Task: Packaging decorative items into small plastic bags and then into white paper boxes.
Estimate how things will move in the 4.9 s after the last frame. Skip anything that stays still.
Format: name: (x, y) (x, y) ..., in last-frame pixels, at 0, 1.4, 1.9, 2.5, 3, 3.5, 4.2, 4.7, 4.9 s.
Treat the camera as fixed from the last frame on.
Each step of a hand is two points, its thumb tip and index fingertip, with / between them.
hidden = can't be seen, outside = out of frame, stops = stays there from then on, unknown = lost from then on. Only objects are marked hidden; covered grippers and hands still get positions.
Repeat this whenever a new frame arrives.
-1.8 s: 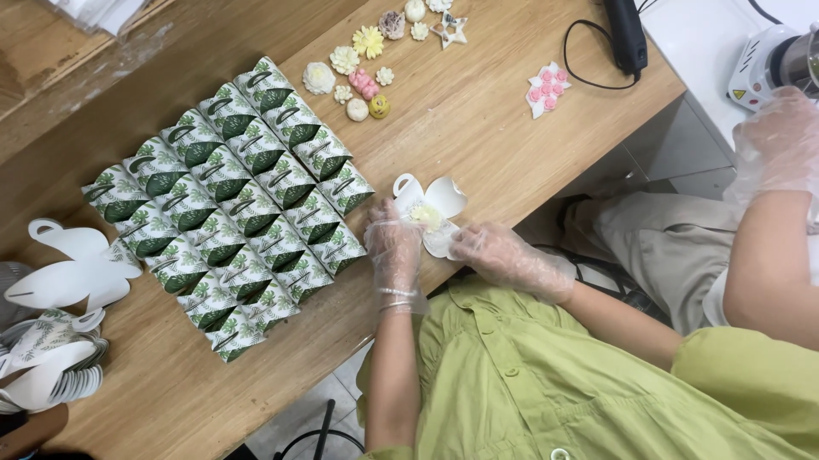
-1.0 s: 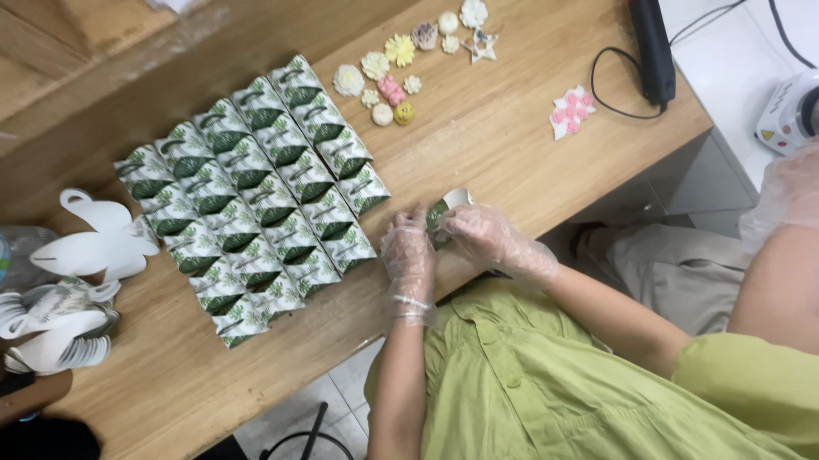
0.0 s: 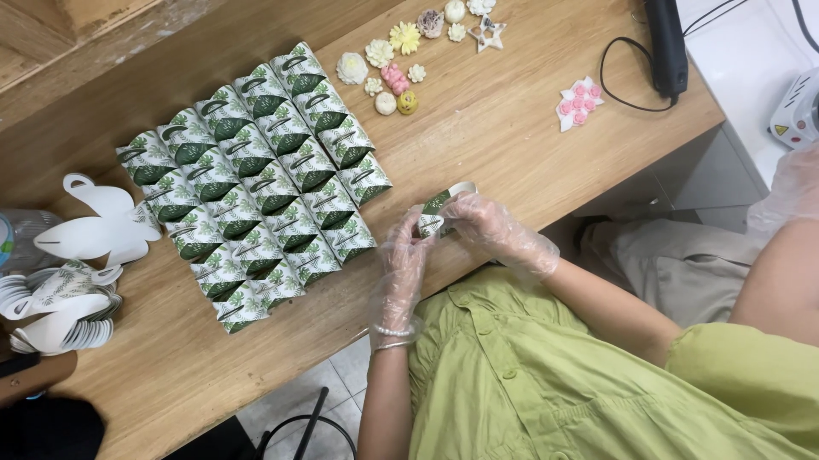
left hand: (435, 236)/(417, 207) (442, 231)/(437, 206) (449, 230)/(442, 207) (456, 227)/(449, 204) (454, 225)/(441, 206) (457, 224)/(446, 218) (457, 225)/(431, 208) (443, 228)/(427, 200) (444, 228)/(425, 198)
right hand: (451, 222)/(442, 215) (459, 222)/(446, 212) (472, 221)/(457, 212) (507, 180)/(478, 192) (469, 215)/(475, 188) (465, 213)/(470, 198) (475, 198)/(461, 186) (467, 215)/(456, 207) (466, 219)/(460, 213)

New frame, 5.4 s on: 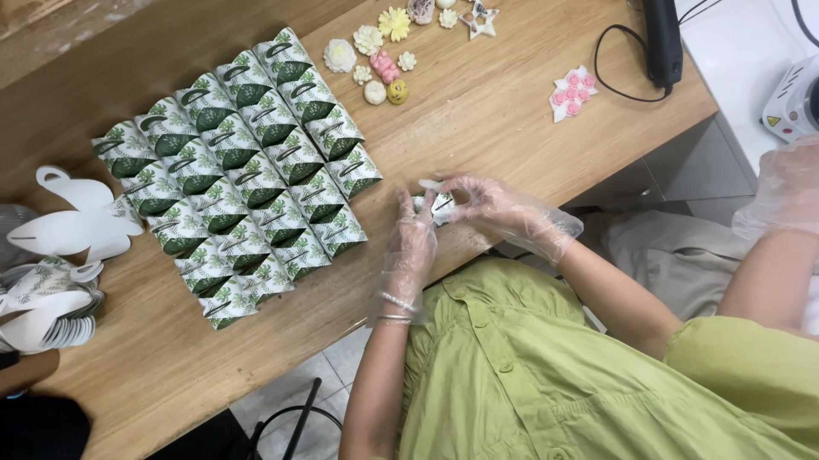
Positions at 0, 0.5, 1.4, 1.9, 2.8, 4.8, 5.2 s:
green leaf-print paper box: (438, 204) (432, 206) (425, 214) (426, 217) (411, 211) (383, 214) (379, 226)
left hand: (429, 223)/(432, 190) (423, 225)/(428, 196) (439, 232)/(410, 194) (432, 229)/(436, 214) (411, 219)/(406, 222) (386, 262)/(378, 267) (389, 261)/(385, 249)
right hand: (450, 217)/(441, 200) (447, 226)/(433, 200) (438, 218)/(427, 207) (438, 219)/(432, 206) (436, 211)/(424, 209) (449, 189)/(406, 193) (387, 219)/(362, 206)

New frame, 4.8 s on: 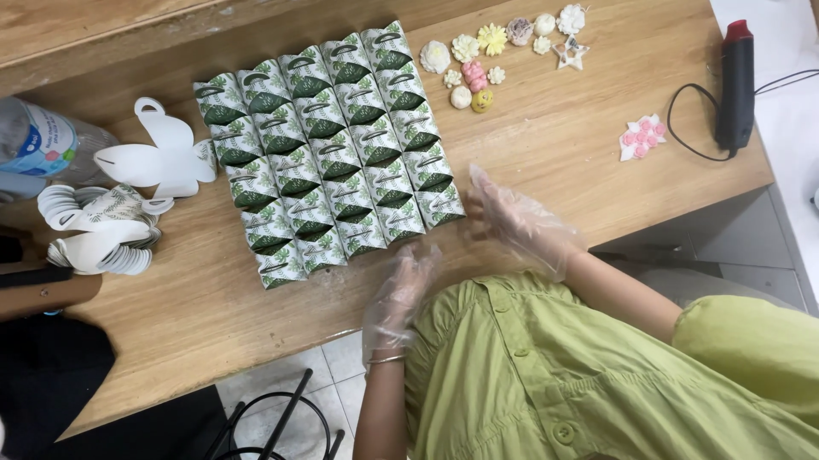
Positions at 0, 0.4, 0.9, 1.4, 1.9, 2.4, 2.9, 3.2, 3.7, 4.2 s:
green leaf-print paper box: (442, 204) (438, 214) (435, 184) stops
flat white petal-shaped paper box: (164, 157) (164, 157) (164, 157) (164, 157) (164, 157) (164, 157) (164, 157) (156, 130) stops
left hand: (437, 249)/(425, 255) (436, 251)/(433, 241) (396, 251)/(396, 271) (392, 254)/(391, 252) (361, 255)/(365, 255) (268, 250)/(280, 268) (161, 156)/(154, 157) (172, 153)/(170, 157) (168, 147)/(167, 151) (130, 138)/(133, 140)
right hand: (508, 191)/(467, 189) (463, 197)/(434, 188) (477, 182)/(457, 193) (487, 192)/(469, 184) (476, 209)/(478, 209) (491, 217)/(478, 209) (493, 197)/(486, 198) (492, 198)/(488, 201) (492, 193)/(486, 195) (485, 195)/(472, 195)

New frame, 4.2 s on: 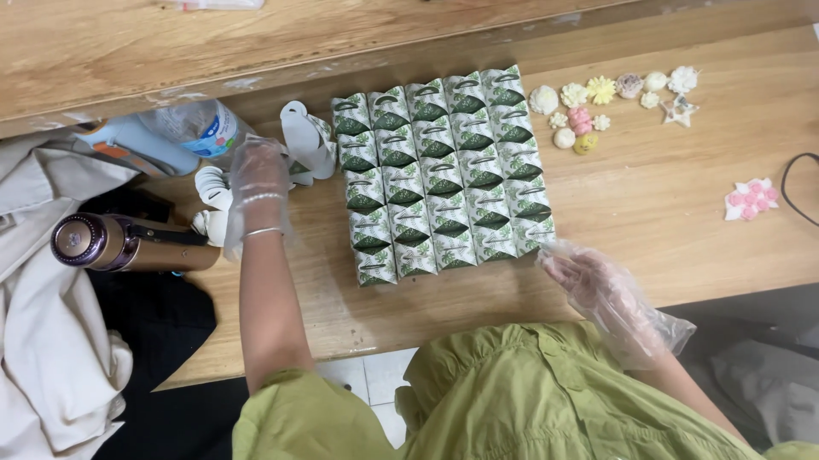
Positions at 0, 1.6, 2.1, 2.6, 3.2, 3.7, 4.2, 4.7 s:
flat white petal-shaped paper box: (294, 151) hidden hidden hidden (629, 250) stops
small printed plastic bag: hidden outside outside outside (775, 219) (628, 208) (610, 208) (598, 211)
right hand: (582, 250)/(567, 249) outside outside outside (797, 169)/(804, 138) (673, 214)/(653, 216) (632, 207)/(598, 211) (615, 221)/(595, 199)

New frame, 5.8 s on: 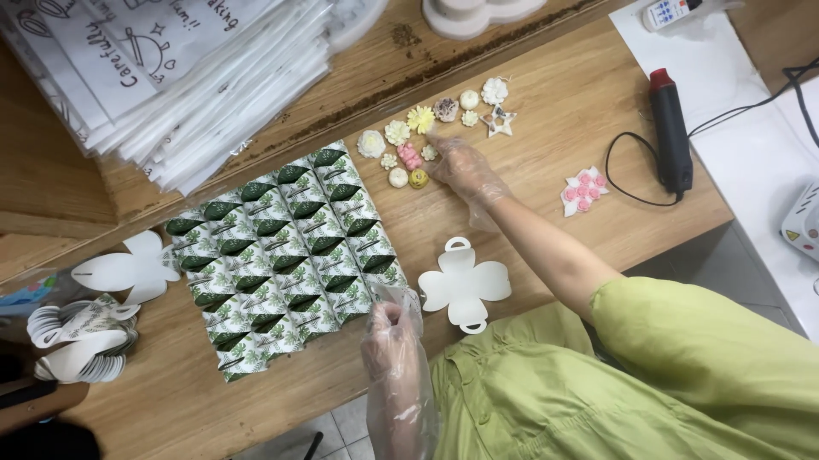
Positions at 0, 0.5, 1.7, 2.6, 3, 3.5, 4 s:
small printed plastic bag: (399, 304) (405, 303) (424, 327) (416, 332) stops
small cream flower decoration: (429, 152) (449, 163) (465, 251) (471, 231) (467, 239) (466, 268) (469, 271)
left hand: (405, 313)/(403, 316) (411, 315)/(408, 318) (407, 366)/(413, 328) (420, 354)/(425, 352) (418, 351)/(423, 347) (414, 346)/(418, 343) (398, 368)/(399, 345)
right hand: (422, 169)/(429, 133) (442, 175)/(445, 156) (492, 252)/(477, 236) (504, 212)/(473, 209) (490, 215)/(462, 208) (482, 252)/(457, 210) (467, 273)/(466, 231)

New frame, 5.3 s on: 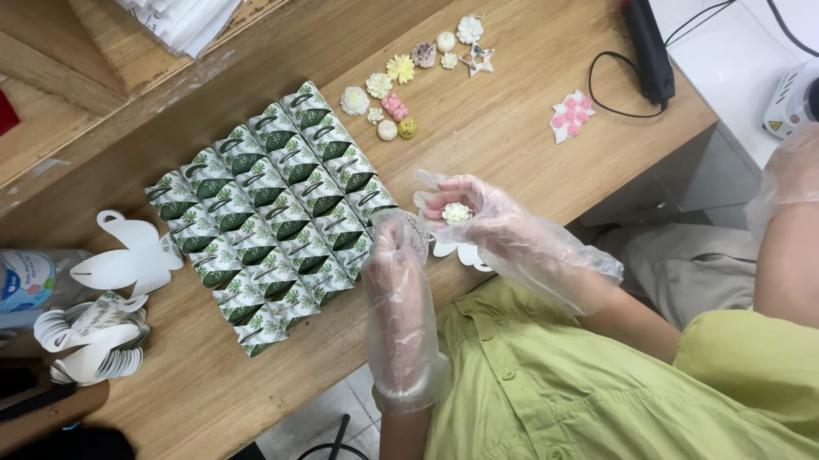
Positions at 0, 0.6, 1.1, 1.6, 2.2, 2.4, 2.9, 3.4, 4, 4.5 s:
small printed plastic bag: (404, 234) (417, 231) (417, 234) (420, 231) (420, 233) (418, 234) (439, 225) (458, 233) (454, 249) (461, 263)
small cream flower decoration: (456, 212) (444, 232) (442, 238) hidden hidden hidden hidden (463, 239) (443, 258) (439, 278)
left hand: (403, 239)/(404, 227) (429, 253)/(423, 227) (431, 261)/(425, 230) (434, 253)/(432, 230) (432, 268)/(422, 262) (432, 269)/(419, 250) (441, 256)/(440, 245) (418, 245)/(401, 232) (426, 259)/(435, 240) (451, 296)/(429, 245)
right hand: (455, 231)/(442, 187) (449, 246)/(443, 224) (458, 243)/(436, 221) (454, 238)/(440, 215) (447, 241)/(437, 230) (444, 252)/(429, 253) (461, 234)/(457, 236) (486, 230)/(482, 219) (458, 265)/(449, 237) (455, 270)/(444, 247)

